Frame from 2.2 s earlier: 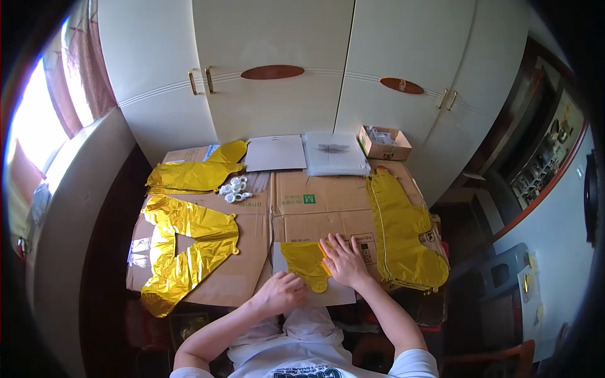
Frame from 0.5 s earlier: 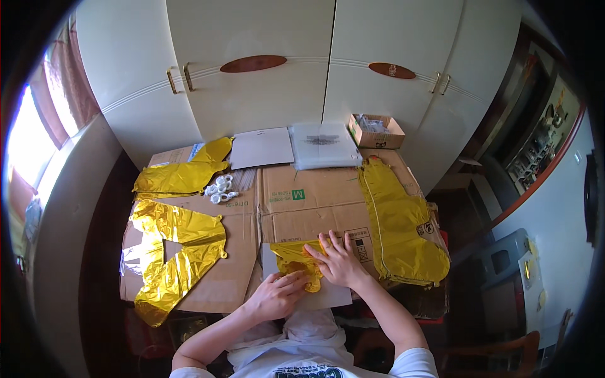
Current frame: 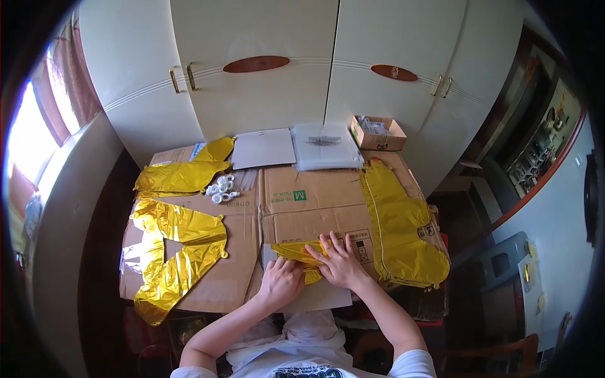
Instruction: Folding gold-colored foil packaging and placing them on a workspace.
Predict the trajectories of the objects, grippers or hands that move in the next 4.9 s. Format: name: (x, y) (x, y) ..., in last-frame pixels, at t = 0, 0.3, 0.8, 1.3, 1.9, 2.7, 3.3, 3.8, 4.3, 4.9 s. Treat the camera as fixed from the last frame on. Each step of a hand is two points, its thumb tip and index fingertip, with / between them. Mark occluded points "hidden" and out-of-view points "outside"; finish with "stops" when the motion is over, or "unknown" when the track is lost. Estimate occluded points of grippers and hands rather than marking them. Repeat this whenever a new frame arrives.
left hand: (302, 276)/(301, 268) (307, 276)/(299, 267) (297, 293)/(299, 281) (304, 287)/(302, 269) (303, 288)/(304, 275) (304, 287)/(305, 277) (315, 278)/(296, 242) (318, 282)/(303, 245) (309, 320)/(308, 285) (293, 317)/(304, 301)
right hand: (317, 265)/(306, 246) (314, 270)/(302, 254) (312, 271)/(301, 257) (314, 275)/(302, 253) (327, 271)/(315, 260) (305, 265)/(303, 242) (305, 270)/(303, 244) (306, 273)/(319, 239) (306, 273)/(319, 239) (307, 272)/(312, 241)

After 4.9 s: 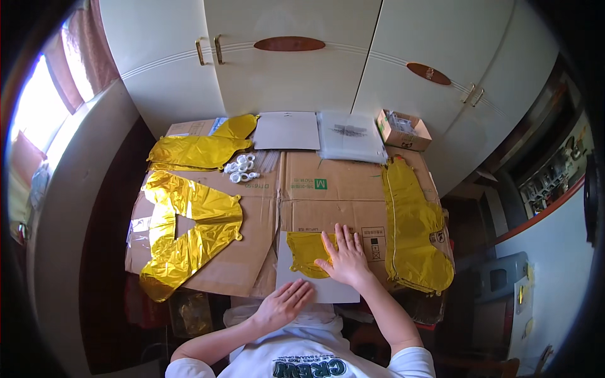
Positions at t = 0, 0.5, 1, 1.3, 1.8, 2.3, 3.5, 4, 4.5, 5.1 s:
folded gold foil balloon: (314, 253) (315, 262) (314, 263) (313, 264) (313, 271) (316, 280) (307, 263) (300, 258) stops
grey backing card: (317, 274) (277, 311) (233, 237) stops
left hand: (299, 306)/(311, 291) (242, 329)/(251, 323) (237, 283)/(241, 274) (297, 301)/(303, 290) (291, 302)/(305, 282) (292, 302)/(308, 290) (284, 257)/(290, 249) (275, 256)/(279, 246) stops
right hand: (317, 262)/(325, 231) (315, 265)/(322, 234) (315, 266)/(322, 236) (315, 268)/(316, 242) (315, 280)/(313, 255) (359, 284)/(356, 260) (339, 259)/(330, 256) (339, 270)/(330, 267) (337, 270)/(331, 266) (337, 266)/(335, 263)

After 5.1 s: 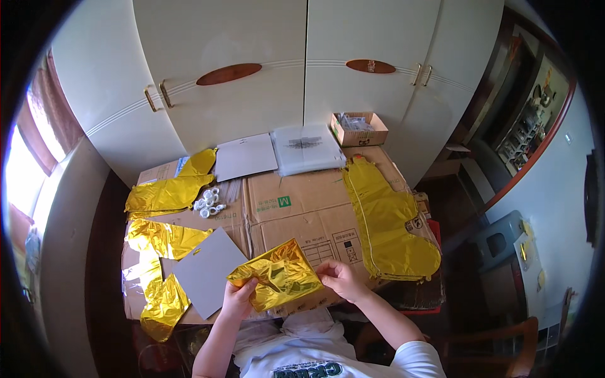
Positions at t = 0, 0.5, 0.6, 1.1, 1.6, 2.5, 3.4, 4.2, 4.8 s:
folded gold foil balloon: (278, 276) (281, 274) (282, 273) (278, 272) (270, 274) (318, 251) (303, 276) stops
grey backing card: (212, 271) (212, 271) (212, 271) (212, 271) (212, 271) (257, 274) (304, 266) stops
left hand: (255, 277)/(253, 270) (260, 280)/(258, 270) (261, 279)/(261, 269) (257, 279)/(258, 270) (251, 280)/(255, 274) (282, 307)/(275, 283) (279, 267)/(272, 250) (283, 259)/(283, 249) (300, 288)/(289, 262)
right hand: (316, 276)/(313, 274) (316, 272)/(318, 265) (318, 272)/(318, 263) (306, 262)/(301, 253) (281, 252)/(276, 253) (328, 226)/(322, 227) (278, 264)/(269, 256) (298, 270)/(289, 247) (297, 272)/(288, 250)

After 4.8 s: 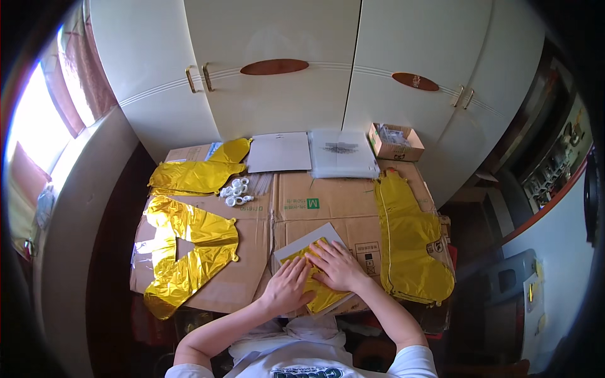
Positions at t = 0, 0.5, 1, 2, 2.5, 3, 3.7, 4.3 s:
left hand: (313, 291)/(307, 264) (319, 300)/(308, 263) (320, 307)/(313, 266) unknown
right hand: (313, 275)/(308, 252) (322, 254)/(318, 236) (323, 255)/(318, 237) (331, 279)/(325, 252) (357, 303)/(354, 294) (354, 302)/(353, 292) (325, 276)/(327, 250) (315, 285)/(318, 251)

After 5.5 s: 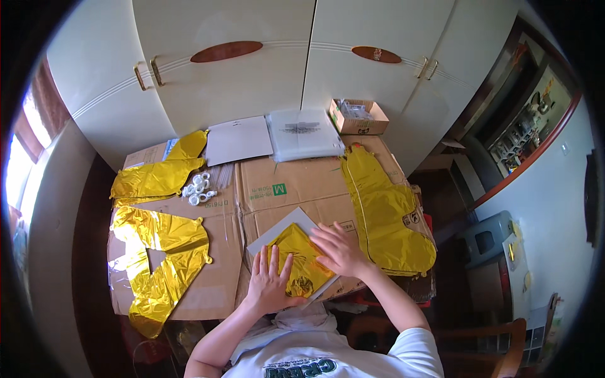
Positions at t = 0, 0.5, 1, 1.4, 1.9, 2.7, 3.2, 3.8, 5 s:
right hand: (316, 259)/(313, 236) (332, 280)/(335, 261) (322, 262)/(327, 241) (324, 247)/(324, 235) (329, 243)/(329, 236) (325, 241)/(323, 239) (324, 240)/(322, 238) (326, 242)/(327, 239) (330, 246)/(328, 242)

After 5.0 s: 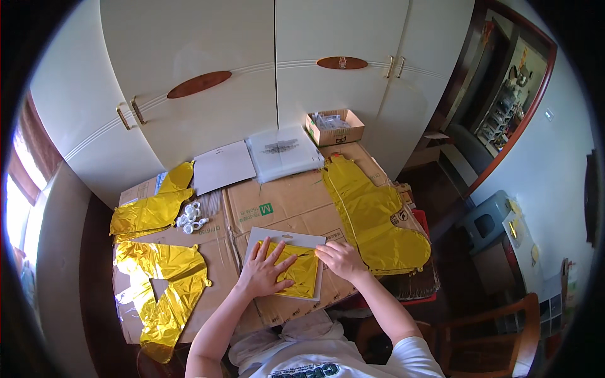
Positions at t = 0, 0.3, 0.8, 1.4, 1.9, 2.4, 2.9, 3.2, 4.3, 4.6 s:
folded gold foil balloon: (288, 269) (289, 269) (290, 269) (285, 267) (284, 283) (281, 301) (270, 302) (265, 303) (255, 303) (268, 302)
grey backing card: (285, 264) (285, 264) (286, 263) (284, 263) (283, 276) (280, 295) (268, 295) (262, 296) (251, 297) (264, 296)
clear plastic bag with printed text: (285, 153) (285, 153) (285, 153) (285, 153) (285, 153) (285, 153) (285, 153) (281, 152) (295, 241) (293, 248)
right hand: (323, 256)/(320, 252) (316, 261)/(317, 248) (300, 281)/(308, 247) (301, 284)/(309, 245) (303, 297)/(308, 256) (302, 318)/(302, 276) (293, 176)/(289, 165) (292, 167)/(294, 166) (296, 260)/(286, 245) (292, 260)/(291, 257)

